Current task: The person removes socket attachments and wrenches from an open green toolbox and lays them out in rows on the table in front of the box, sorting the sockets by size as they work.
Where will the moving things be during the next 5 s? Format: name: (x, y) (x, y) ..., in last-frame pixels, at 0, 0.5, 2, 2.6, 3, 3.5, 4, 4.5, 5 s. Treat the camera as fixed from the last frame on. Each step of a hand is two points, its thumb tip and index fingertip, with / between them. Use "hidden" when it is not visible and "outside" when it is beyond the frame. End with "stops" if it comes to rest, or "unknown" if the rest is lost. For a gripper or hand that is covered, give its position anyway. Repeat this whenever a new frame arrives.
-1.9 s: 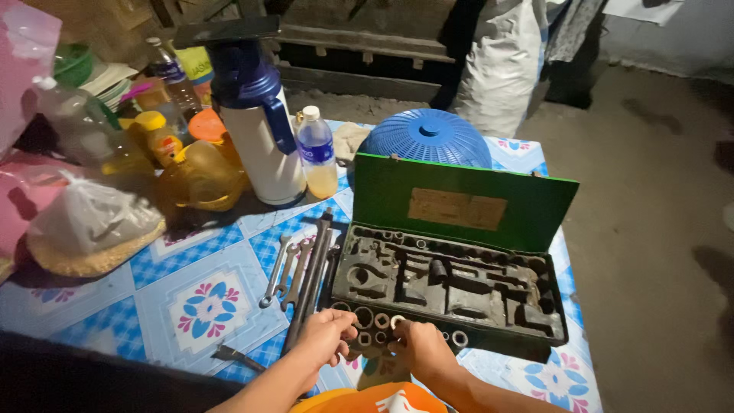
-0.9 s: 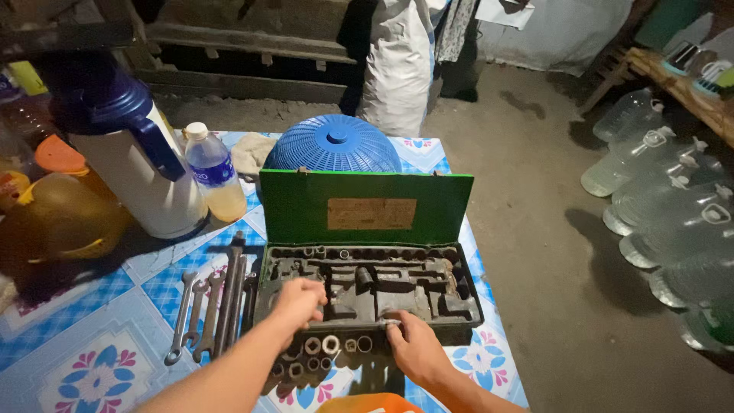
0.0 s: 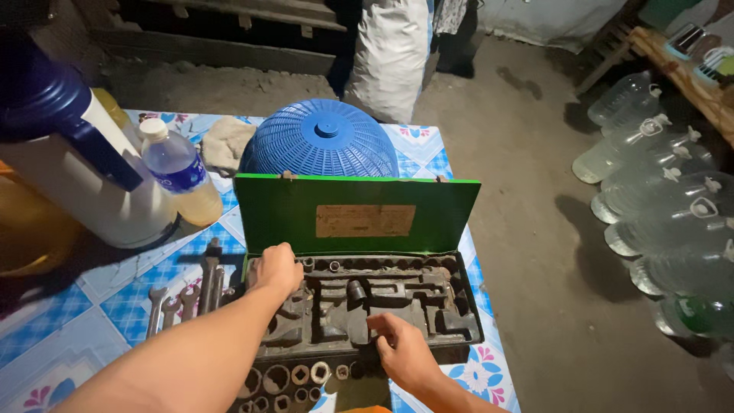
dark steel socket: (294, 264) (306, 301) (359, 402) (344, 412) outside hidden hidden hidden hidden
small steel socket: (307, 264) (307, 264) (307, 264) (307, 264) (307, 264) (307, 264) (307, 264) (325, 264) (319, 255)
left hand: (295, 266)/(290, 258) (289, 300)/(294, 313) (326, 376)/(329, 380) (278, 408)/(284, 411) (265, 406)/outside (302, 337)/(364, 341) (290, 345)/(295, 339) (264, 346)/(271, 350) (264, 337)/(272, 337)
right hand: (381, 338)/(370, 323) (354, 325)/(351, 308) (368, 399)/(366, 396) outside/(348, 402) outside/(348, 401) outside/(321, 367) (366, 334)/(369, 320) (328, 275)/(314, 250) (316, 266)/(319, 254)

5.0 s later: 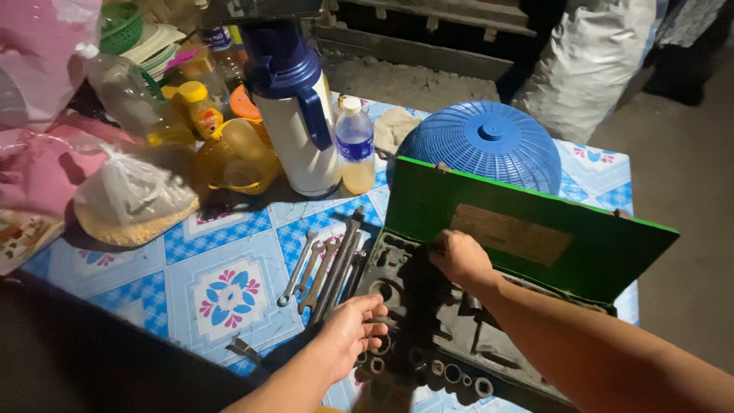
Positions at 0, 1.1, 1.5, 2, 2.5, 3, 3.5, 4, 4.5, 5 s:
small steel socket: (437, 248) (452, 372) (449, 402) outside outside (442, 405) hidden hidden hidden hidden
left hand: (374, 299)/(380, 302) (442, 373)/(443, 353) (437, 403)/(438, 388) (443, 409)/(442, 410) (411, 376)/(408, 395) (389, 371)/(390, 390) (426, 356)/(426, 347) (413, 335)/(417, 328) (403, 335)/(406, 328) (403, 344)/(406, 339)
right hand: (433, 256)/(439, 247) (473, 387)/(462, 373) (463, 412)/(455, 409) outside outside/(456, 412) outside/(444, 396) (467, 391)/(456, 373) (469, 290)/(470, 272) (460, 270)/(458, 264) (458, 272)/(462, 265)

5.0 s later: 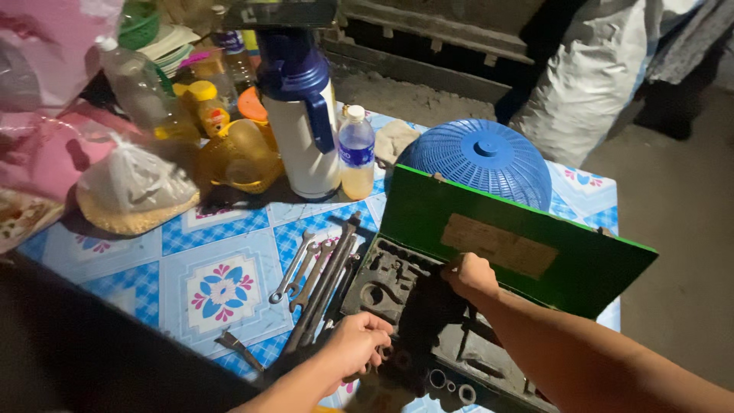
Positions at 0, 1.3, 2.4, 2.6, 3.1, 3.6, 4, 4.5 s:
small shiny chrome socket: (450, 271) (447, 370) (435, 399) (429, 398) stops
left hand: (386, 337)/(389, 333) (446, 377)/(438, 368) (378, 379)/(376, 391) (374, 348)/(367, 380) (408, 303)/(458, 326) (445, 397)/(467, 354) (363, 329)/(365, 317) (349, 329)/(356, 319)
right hand: (443, 274)/(448, 268) (459, 382)/(440, 376) outside/(438, 408) (442, 391)/(444, 404) (406, 376)/(406, 324) (475, 338)/(413, 326) (465, 329)/(456, 328) (460, 309)/(454, 314)

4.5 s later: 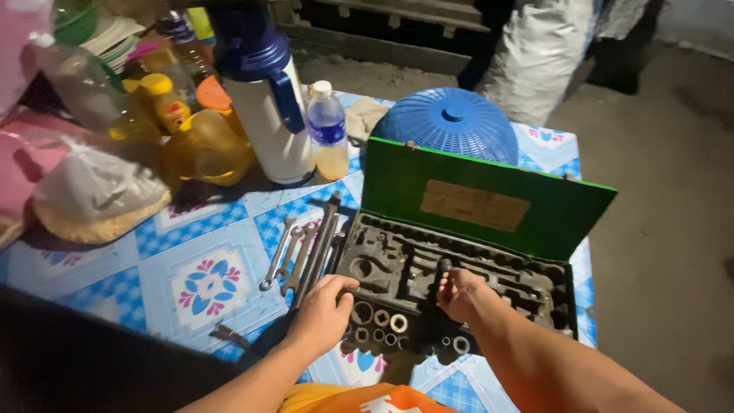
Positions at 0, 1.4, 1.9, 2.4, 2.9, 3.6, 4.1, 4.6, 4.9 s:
long black socket: (444, 270) (455, 367) (459, 370) (444, 353) stops
left hand: (347, 295)/(353, 286) (419, 344)/(411, 340) (396, 345)/(390, 341) (403, 342)/(400, 338) (396, 336)/(385, 345) (357, 253)/(391, 260) (418, 331)/(402, 270) (329, 271)/(333, 288) (310, 309)/(310, 310)
right hand: (451, 271)/(446, 276) (466, 367)/(468, 366) (449, 381)/(468, 367) (451, 375)/(455, 384) (462, 374)/(458, 393) (571, 314)/(516, 283) (458, 332)/(486, 296) (485, 329)/(473, 347) (494, 373)/(492, 376)

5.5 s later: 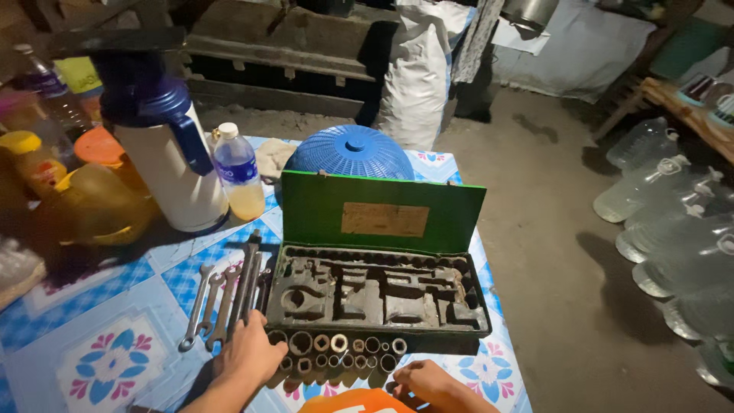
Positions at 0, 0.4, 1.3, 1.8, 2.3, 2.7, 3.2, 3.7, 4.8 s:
largest dark socket: (276, 340) (277, 336) (268, 325) (337, 304) (293, 291) (293, 292) (294, 289) (290, 290) (297, 295)
thick-rimmed silver socket: (399, 345) (399, 345) (399, 345) (399, 345) (399, 345) (399, 345) (397, 345) (392, 344) (466, 312)
left hand: (283, 347)/(260, 321) (290, 343)/(260, 325) (278, 326)/(254, 327) (322, 298)/(336, 317) (302, 298)/(288, 289) (301, 307)/(286, 292) (299, 304)/(286, 296) (294, 303)/(282, 297) (355, 311)/(355, 293)
right hand: (398, 374)/(394, 382) (402, 365)/(400, 377) (396, 313)/(390, 337) (344, 307)/(345, 289) (397, 323)/(394, 327) (403, 334)/(399, 340) (395, 336)/(409, 352) (384, 337)/(401, 358) (476, 328)/(473, 316)

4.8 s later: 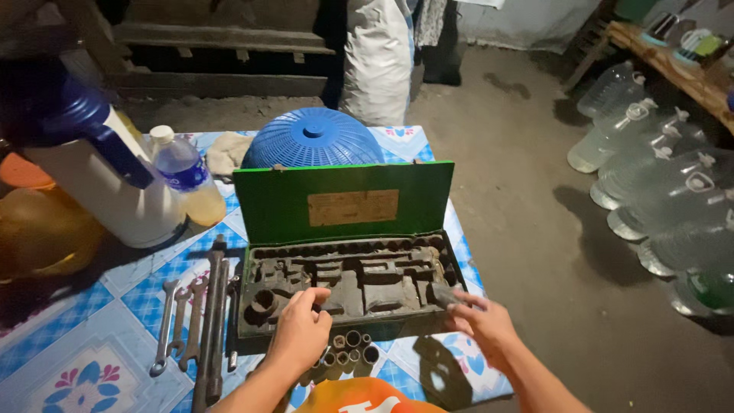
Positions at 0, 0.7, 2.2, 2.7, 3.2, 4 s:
thick-rimmed silver socket: (444, 295) (450, 278) stops
large dark socket: hidden hidden (279, 346) (287, 308) (370, 315) (448, 248)
left hand: (324, 313)/(324, 293) (316, 326)/(319, 309) (292, 354)/(260, 338) (299, 313)/(263, 295) (375, 319)/(349, 292) (340, 318)/(340, 314)
right hand: (455, 310)/(451, 298) (452, 284)/(449, 270) (376, 351)/(366, 337) (349, 333)/(349, 308) (369, 339)/(376, 308) (446, 255)/(452, 243)

